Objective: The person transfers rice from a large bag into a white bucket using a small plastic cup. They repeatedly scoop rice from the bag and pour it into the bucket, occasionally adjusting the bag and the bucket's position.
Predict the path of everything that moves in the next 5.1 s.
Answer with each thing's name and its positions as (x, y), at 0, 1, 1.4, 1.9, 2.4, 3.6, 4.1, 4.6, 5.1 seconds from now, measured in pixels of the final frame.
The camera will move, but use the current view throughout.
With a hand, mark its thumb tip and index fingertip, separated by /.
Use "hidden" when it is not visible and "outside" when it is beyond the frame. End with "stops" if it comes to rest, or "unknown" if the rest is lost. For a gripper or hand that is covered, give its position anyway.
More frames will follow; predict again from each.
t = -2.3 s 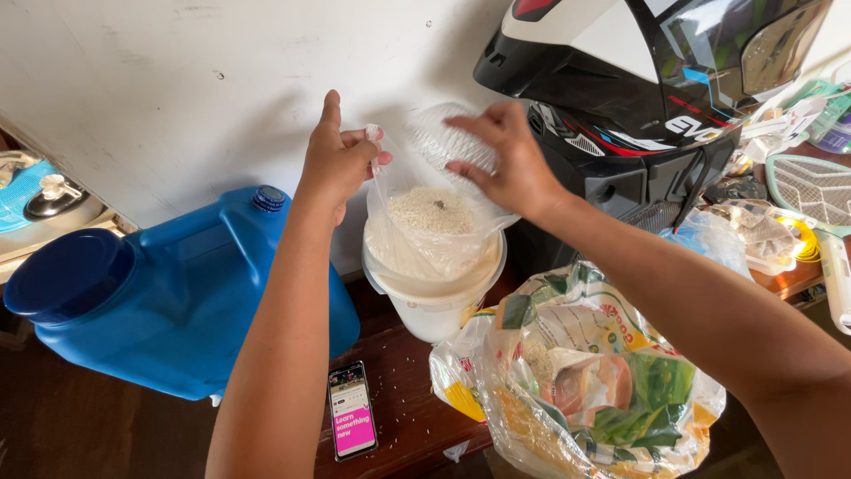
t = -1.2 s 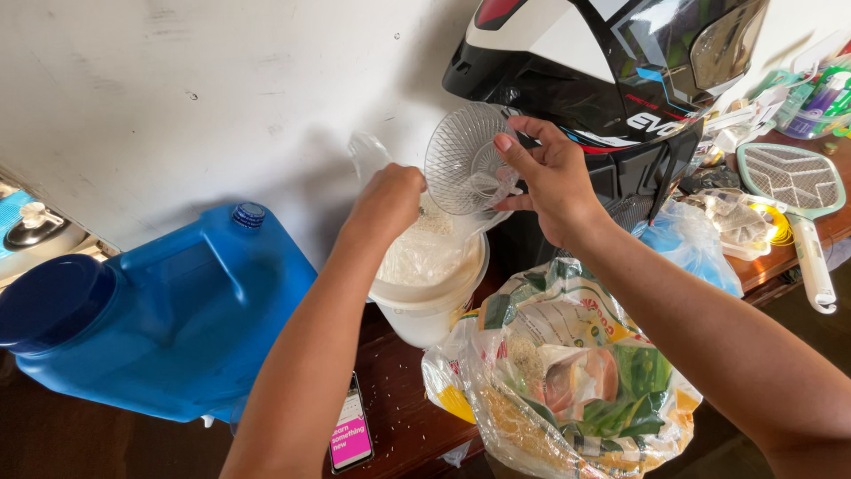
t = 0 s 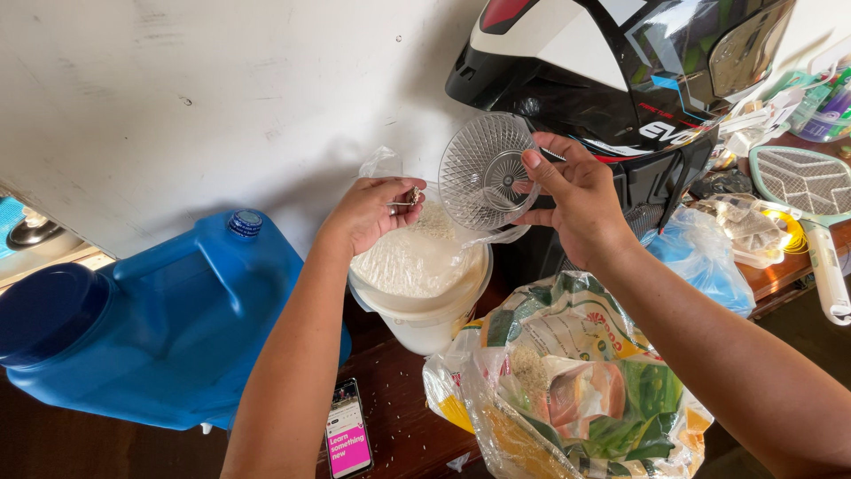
clear plastic bowl: (489, 172) (488, 185) (497, 180) (516, 178) (538, 182) (725, 271) outside outside outside
left hand: (410, 189)/(422, 188) (408, 177)/(423, 181) (419, 191)/(424, 177) (424, 225)/(419, 202) (402, 201)/(407, 197) (556, 316)/(555, 314) outside/(842, 460) outside (806, 360)/(796, 356)
right hand: (530, 153)/(531, 143) (530, 166)/(528, 156) (550, 168)/(544, 152) (591, 164)/(558, 165) (616, 171)/(582, 174) (839, 298)/(790, 277) outside outside outside

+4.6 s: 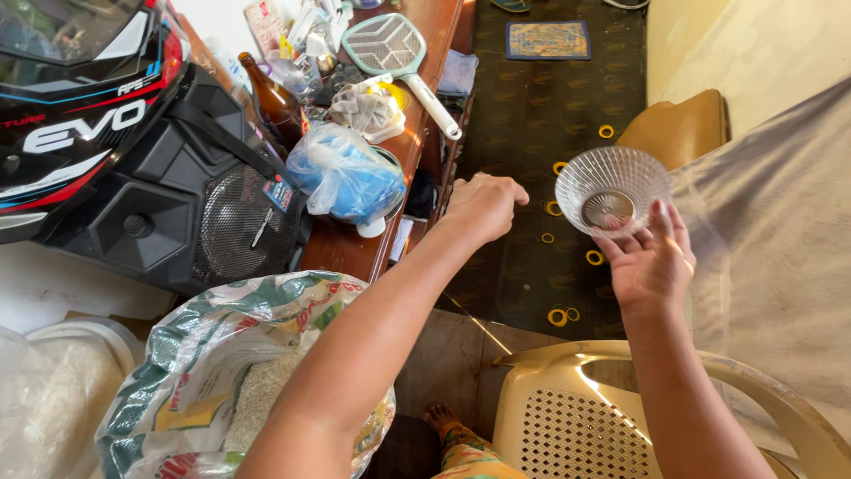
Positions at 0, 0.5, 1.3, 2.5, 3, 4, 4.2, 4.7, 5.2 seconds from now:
clear plastic bowl: (613, 192) (432, 130) (24, 447) (81, 341) (90, 336) (84, 335) (86, 334) (76, 332) (74, 347)
left hand: (501, 204)/(516, 202) (409, 226)/(404, 228) outside outside outside (0, 395)/(5, 391) (0, 397)/(1, 393) outside outside
right hand: (660, 208)/(663, 202) (470, 155)/(458, 159) (18, 373)/(25, 381) (79, 283)/(97, 305) (88, 279)/(104, 293) (89, 276)/(92, 289) (88, 275)/(109, 284) (78, 275)/(90, 299) (96, 285)/(91, 305)

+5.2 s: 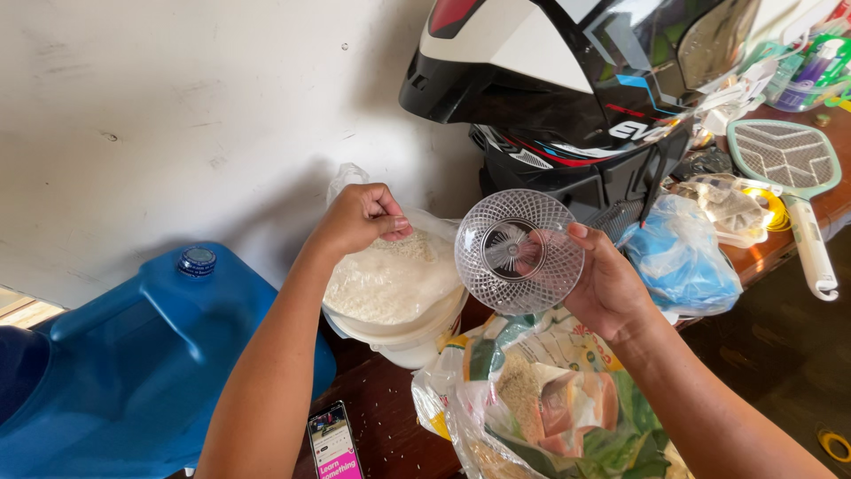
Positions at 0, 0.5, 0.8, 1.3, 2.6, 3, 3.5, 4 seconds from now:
clear plastic bowl: (519, 251) (711, 247) outside outside (514, 247) (544, 247) (641, 392) (519, 398)
left hand: (403, 219)/(397, 220) (591, 264)/(584, 251) (832, 363)/(845, 351) (750, 301)/(756, 296) (382, 292)/(389, 254) (383, 246)/(393, 222) (447, 274)/(455, 258) (481, 430)/(443, 335)
right hand: (573, 228)/(553, 235) (811, 275)/(774, 258) outside outside (570, 241)/(553, 229) (610, 246)/(586, 232) (707, 428)/(674, 341) (511, 404)/(510, 343)

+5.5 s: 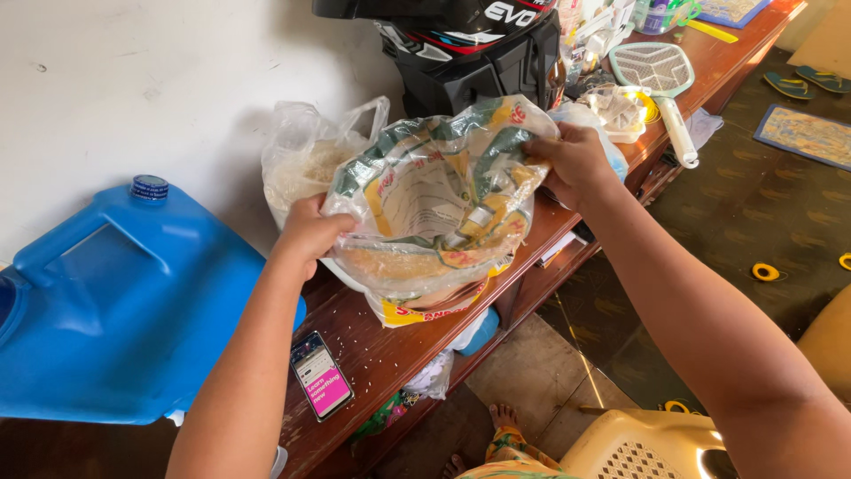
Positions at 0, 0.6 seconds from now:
printed rice sack: (432, 213) (506, 242)
left hand: (351, 221)/(349, 202) (434, 258)/(420, 219)
right hand: (530, 142)/(526, 131) (479, 275)/(457, 274)

